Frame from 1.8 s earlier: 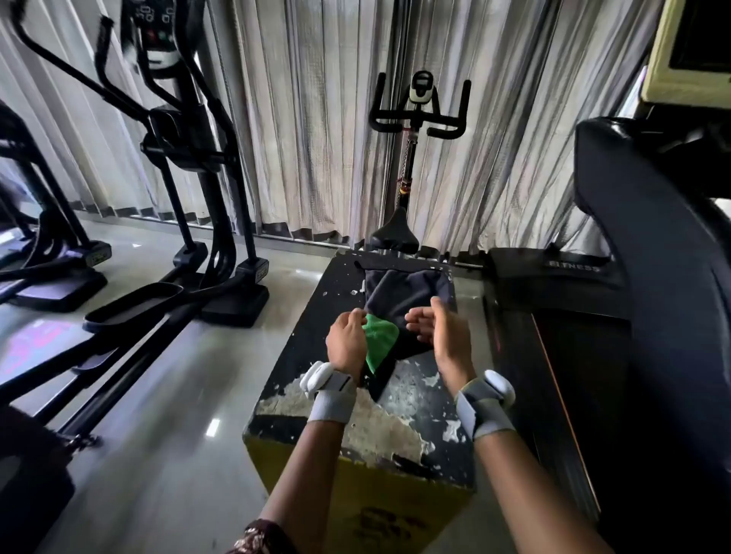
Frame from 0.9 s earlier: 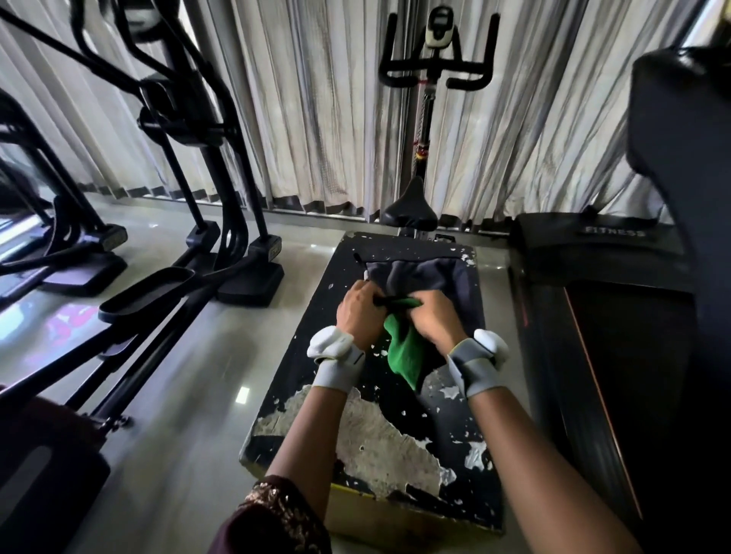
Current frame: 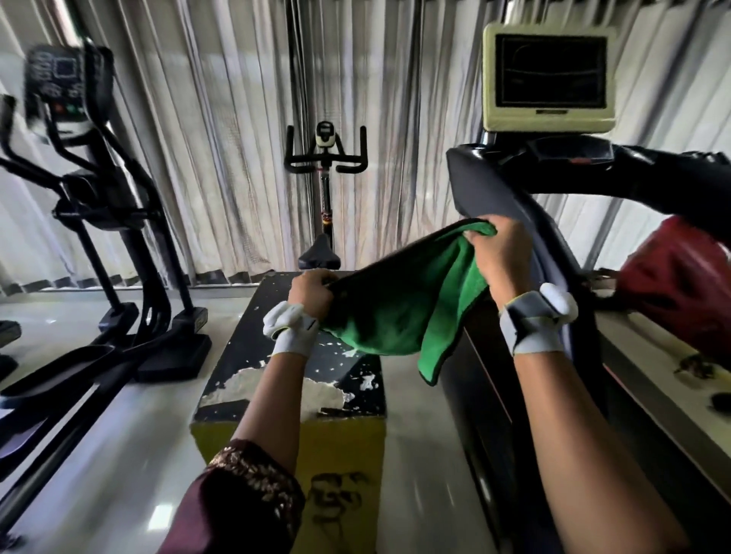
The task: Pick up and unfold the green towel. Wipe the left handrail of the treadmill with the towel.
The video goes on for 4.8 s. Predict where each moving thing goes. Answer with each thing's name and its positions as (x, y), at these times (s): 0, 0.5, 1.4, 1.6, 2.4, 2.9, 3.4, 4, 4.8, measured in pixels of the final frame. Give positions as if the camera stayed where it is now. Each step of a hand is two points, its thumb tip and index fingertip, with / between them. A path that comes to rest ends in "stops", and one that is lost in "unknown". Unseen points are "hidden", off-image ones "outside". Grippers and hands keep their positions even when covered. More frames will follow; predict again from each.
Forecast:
green towel with grey backing: (409, 299) (531, 410) outside outside (721, 470) (627, 440) (630, 450) (618, 484) (626, 447)
left hand: (331, 290)/(340, 277) (379, 330)/(381, 311) unknown
right hand: (467, 231)/(470, 226) (685, 311)/(670, 293) outside outside outside outside outside (702, 500)/(689, 436) (669, 413)/(618, 411)

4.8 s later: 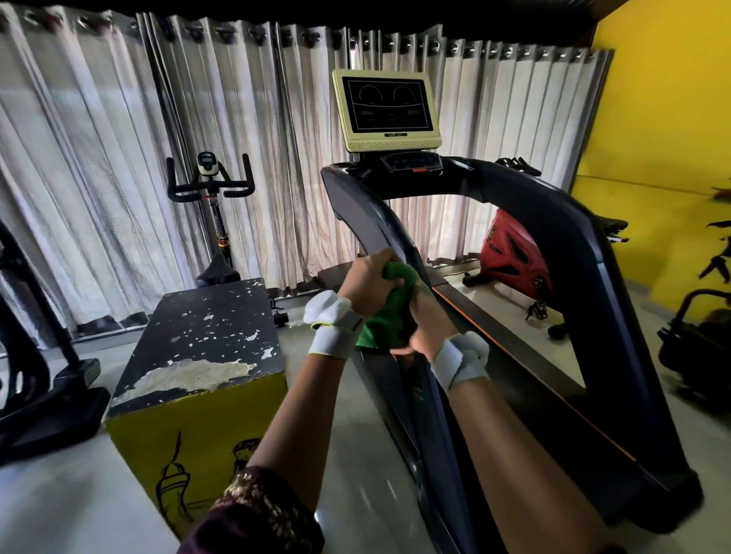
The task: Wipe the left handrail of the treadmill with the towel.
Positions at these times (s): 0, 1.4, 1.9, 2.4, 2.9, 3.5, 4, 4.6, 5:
green towel with grey backing: (391, 311) (453, 258) (426, 244) (412, 253) (407, 242) (407, 245) (399, 228) stops
left hand: (398, 281)/(395, 264) (399, 248)/(406, 244) (392, 242)/(391, 241) (385, 228)/(374, 226) (385, 230)/(373, 230) (382, 231)/(372, 228) (379, 226)/(378, 233) (378, 221)/(368, 227) (378, 223)/(368, 231)
right hand: (407, 288)/(393, 298) (480, 240)/(459, 244) (425, 246)/(429, 243) (397, 264)/(407, 246) (395, 249)/(403, 234) (394, 254)/(399, 239) (387, 235)/(391, 222) (389, 243)/(392, 227) (389, 242)/(394, 227)

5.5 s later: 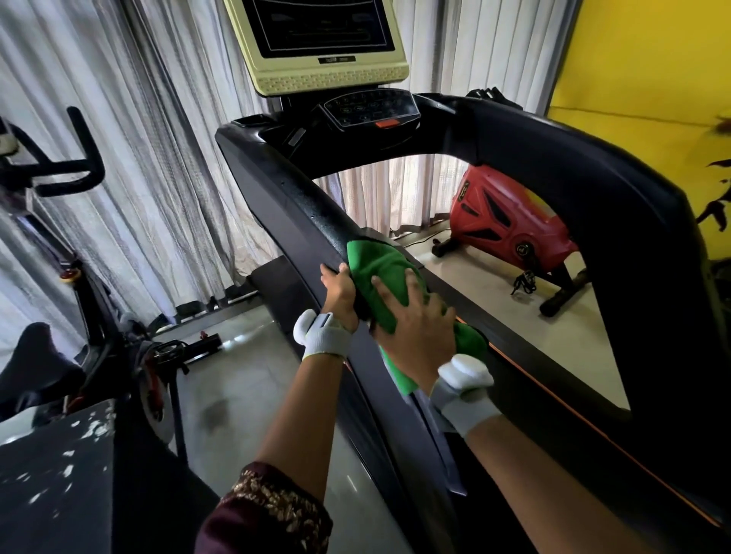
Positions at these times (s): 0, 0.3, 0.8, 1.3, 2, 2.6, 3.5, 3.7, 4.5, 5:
green towel with grey backing: (396, 295) (385, 279) (373, 263) (350, 232) (336, 215) (324, 201) (321, 205) (312, 192) (306, 194) (304, 194)
left hand: (341, 261)/(324, 265) (335, 264)/(319, 264) (314, 236)/(320, 251) (309, 223)/(310, 241) (286, 192)/(295, 206) (282, 189)/(291, 200) (279, 183)/(294, 204) (274, 177)/(294, 196) (271, 186)/(286, 195) (274, 189)/(292, 194)
right hand: (376, 323)/(380, 280) (370, 300)/(369, 265) (354, 290)/(350, 251) (341, 248)/(330, 217) (321, 234)/(316, 200) (309, 222)/(305, 188) (306, 227)/(303, 190) (298, 211)/(293, 179) (285, 212)/(276, 184) (291, 212)/(285, 183)

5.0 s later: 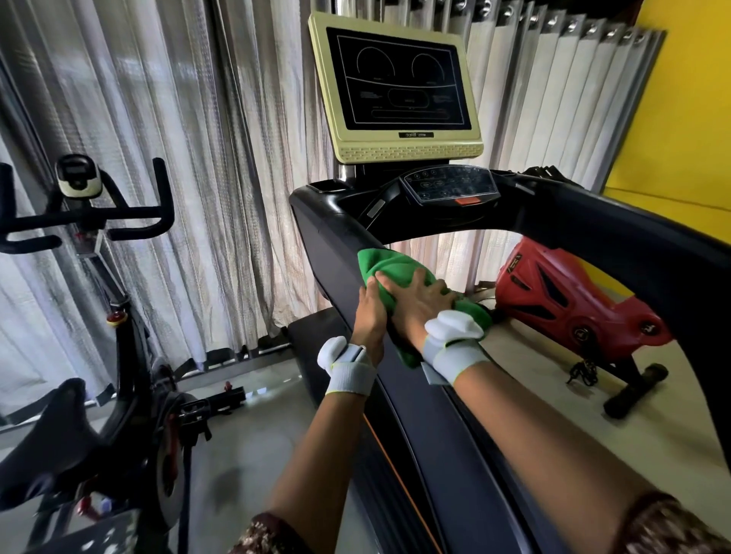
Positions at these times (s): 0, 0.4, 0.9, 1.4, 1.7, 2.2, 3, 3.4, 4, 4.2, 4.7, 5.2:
green towel with grey backing: (402, 286) (401, 276) (394, 264) (376, 244) (371, 245) (364, 232) (351, 225) (346, 223) (337, 211) (331, 207) (328, 202) (325, 195)
left hand: (370, 278)/(384, 281) (367, 265)/(374, 272) (352, 254)/(362, 263) (343, 228)/(353, 247) (338, 228)/(346, 248) (331, 218)/(341, 237) (322, 209)/(329, 228) (316, 210)/(327, 222) (310, 189)/(316, 207) (312, 190)/(318, 206) (317, 197)/(318, 205) (312, 192)/(311, 199)
right hand: (386, 306)/(381, 271) (386, 290)/(382, 257) (370, 276)/(376, 244) (357, 251)/(362, 226) (353, 255)/(358, 227) (339, 238)/(352, 216) (338, 239)/(334, 209) (333, 234)/(329, 208) (325, 222)/(321, 199) (321, 218)/(315, 198) (318, 208)/(316, 191) (312, 201)/(312, 187)

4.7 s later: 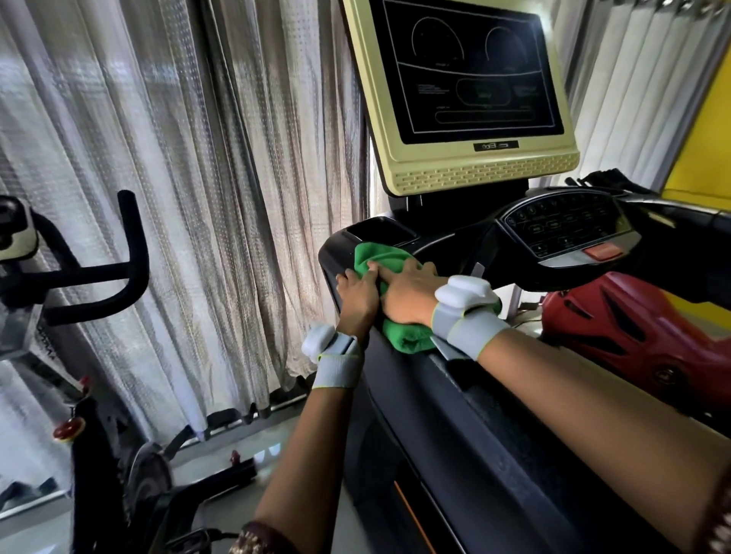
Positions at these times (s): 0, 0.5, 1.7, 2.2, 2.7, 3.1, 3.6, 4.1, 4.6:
green towel with grey backing: (397, 281) (390, 266) (375, 255) (370, 254) (388, 264) (390, 255) stops
left hand: (375, 269)/(371, 275) (366, 260)/(359, 265) (353, 231)/(343, 244) (354, 223)/(335, 232) (369, 216)/(359, 227) (369, 198)/(360, 228) (365, 202)/(349, 226) (364, 201)/(357, 225) (363, 214)/(350, 219)
right hand: (382, 294)/(373, 259) (369, 281)/(365, 250) (358, 269)/(362, 253) unknown

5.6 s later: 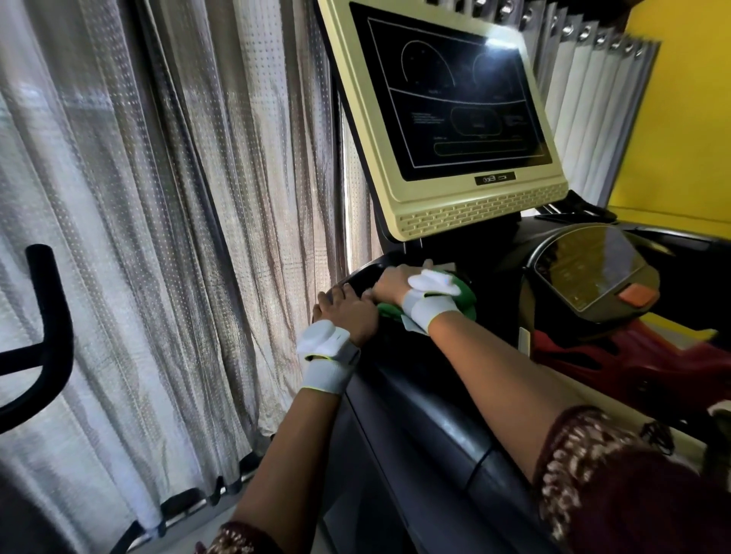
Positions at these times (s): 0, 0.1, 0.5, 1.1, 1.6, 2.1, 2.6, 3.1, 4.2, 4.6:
green towel with grey backing: (425, 299) (413, 295) (432, 270) (426, 276) (422, 295) (406, 320) (417, 331) (409, 345) (459, 408) (516, 451)
left hand: (362, 290)/(343, 285) (363, 292)/(343, 286) (363, 292)/(343, 285) (362, 292)/(342, 282) (359, 297)/(345, 291) (353, 297)/(345, 291) (346, 300)/(343, 298) (357, 327)/(347, 310) (364, 337)/(353, 328) (418, 350)/(383, 340)
right hand: (373, 280)/(388, 286) (392, 257)/(408, 274) (436, 237)/(455, 243) (425, 255)/(436, 267) (415, 266)/(429, 276) (376, 295)/(391, 294) (394, 314)/(395, 295) (382, 341)/(382, 304) (423, 425)/(407, 368) (479, 471)/(454, 394)

